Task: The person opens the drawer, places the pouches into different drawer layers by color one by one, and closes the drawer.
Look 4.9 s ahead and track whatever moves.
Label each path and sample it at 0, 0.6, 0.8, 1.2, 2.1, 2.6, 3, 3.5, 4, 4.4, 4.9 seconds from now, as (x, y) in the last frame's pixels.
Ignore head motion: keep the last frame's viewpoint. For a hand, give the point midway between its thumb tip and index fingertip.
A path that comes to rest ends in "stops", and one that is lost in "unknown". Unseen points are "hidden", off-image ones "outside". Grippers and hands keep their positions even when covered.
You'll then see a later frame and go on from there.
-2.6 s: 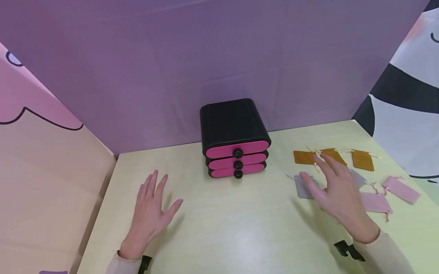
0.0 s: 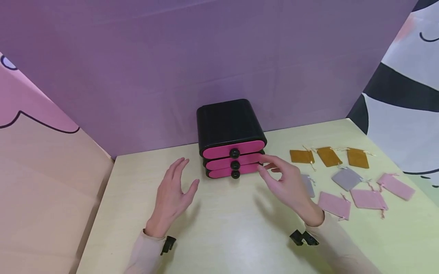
pink drawer with black knob: (234, 149) (234, 149) (234, 149) (234, 149) (234, 149) (235, 151) (235, 153) (236, 154) (237, 157) stops
left hand: (202, 169) (210, 160) (214, 156) (218, 152) (217, 152) (215, 151) (212, 146) stops
right hand: (266, 162) (255, 162) (252, 161) (247, 158) (242, 156) (242, 158) (243, 161) (245, 165) (245, 169) (246, 174) (248, 179)

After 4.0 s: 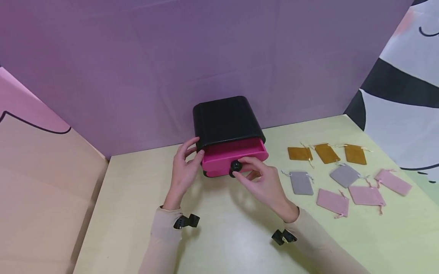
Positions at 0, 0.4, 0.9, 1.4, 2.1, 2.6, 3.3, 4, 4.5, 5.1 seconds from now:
right hand: (243, 168) (245, 173) (246, 178) (247, 181) (247, 181) (248, 181) (265, 180) (280, 173) (296, 164) (306, 168)

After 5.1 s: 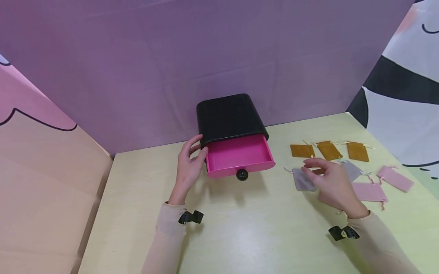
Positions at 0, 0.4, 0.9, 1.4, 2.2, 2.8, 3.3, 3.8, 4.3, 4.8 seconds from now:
gray drawstring pouch: (303, 180) (303, 180) (303, 180) (302, 180) (301, 181) (301, 181) (302, 180) (302, 177) (302, 172) (300, 167)
right hand: (308, 165) (306, 171) (304, 176) (305, 177) (303, 179) (303, 178) (304, 178) (306, 172) (305, 167) (304, 160)

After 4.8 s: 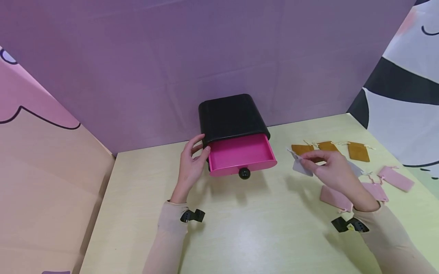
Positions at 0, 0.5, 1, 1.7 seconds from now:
gray drawstring pouch: (303, 165) (297, 159) (289, 153) (274, 147)
right hand: (306, 159) (301, 153) (292, 147) (278, 142)

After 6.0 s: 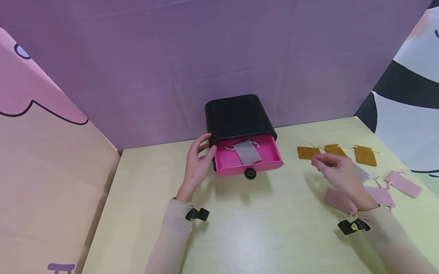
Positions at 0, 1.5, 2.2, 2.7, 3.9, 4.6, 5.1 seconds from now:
gray drawstring pouch: (361, 174) (361, 174) (361, 174) (351, 175) (352, 176) (354, 173) (354, 170)
right hand: (318, 159) (354, 166) (360, 172) (360, 174) (359, 175) (359, 171) (360, 168)

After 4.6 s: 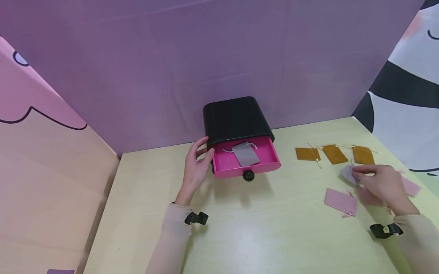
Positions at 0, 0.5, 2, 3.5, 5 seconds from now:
gray drawstring pouch: (350, 174) (350, 170) (342, 170) (336, 172) (326, 171)
right hand: (357, 171) (358, 168) (349, 169) (342, 170) (333, 171)

